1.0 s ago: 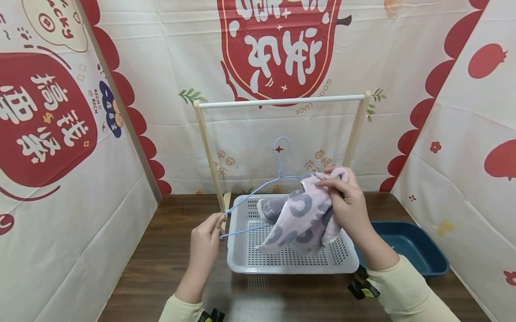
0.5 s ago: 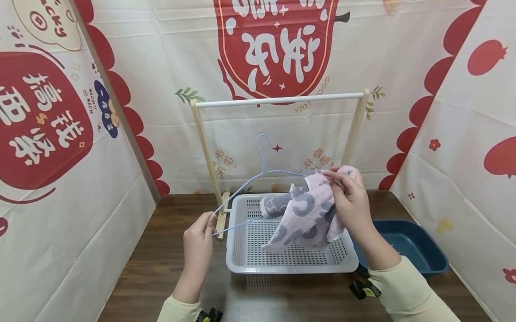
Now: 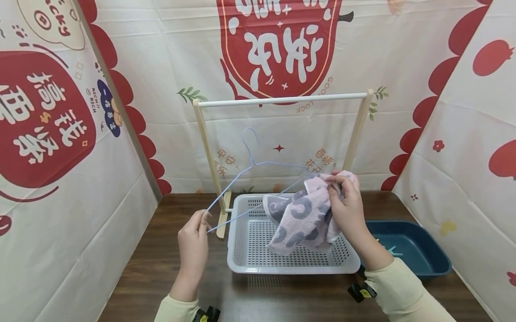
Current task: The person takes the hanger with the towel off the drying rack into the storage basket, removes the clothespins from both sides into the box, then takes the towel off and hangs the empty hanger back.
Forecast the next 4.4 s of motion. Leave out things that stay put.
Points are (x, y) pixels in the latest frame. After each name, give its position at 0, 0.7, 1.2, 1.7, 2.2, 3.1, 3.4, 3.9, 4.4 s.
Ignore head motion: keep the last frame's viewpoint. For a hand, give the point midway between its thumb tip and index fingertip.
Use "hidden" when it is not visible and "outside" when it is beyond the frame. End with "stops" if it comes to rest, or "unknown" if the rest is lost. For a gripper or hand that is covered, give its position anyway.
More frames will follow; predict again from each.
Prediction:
light blue wire hanger: (258, 177) (259, 171) (263, 170) (263, 162) (260, 148) (257, 134) (256, 134) (259, 147) hidden
pink towel with gray letters: (306, 216) (305, 225) (293, 235) stops
left hand: (218, 214) (217, 211) (221, 211) (219, 202) (216, 187) (219, 170) (219, 170) (220, 175) unknown
right hand: (336, 184) (327, 190) (325, 194) (329, 203) (329, 213) (329, 221) stops

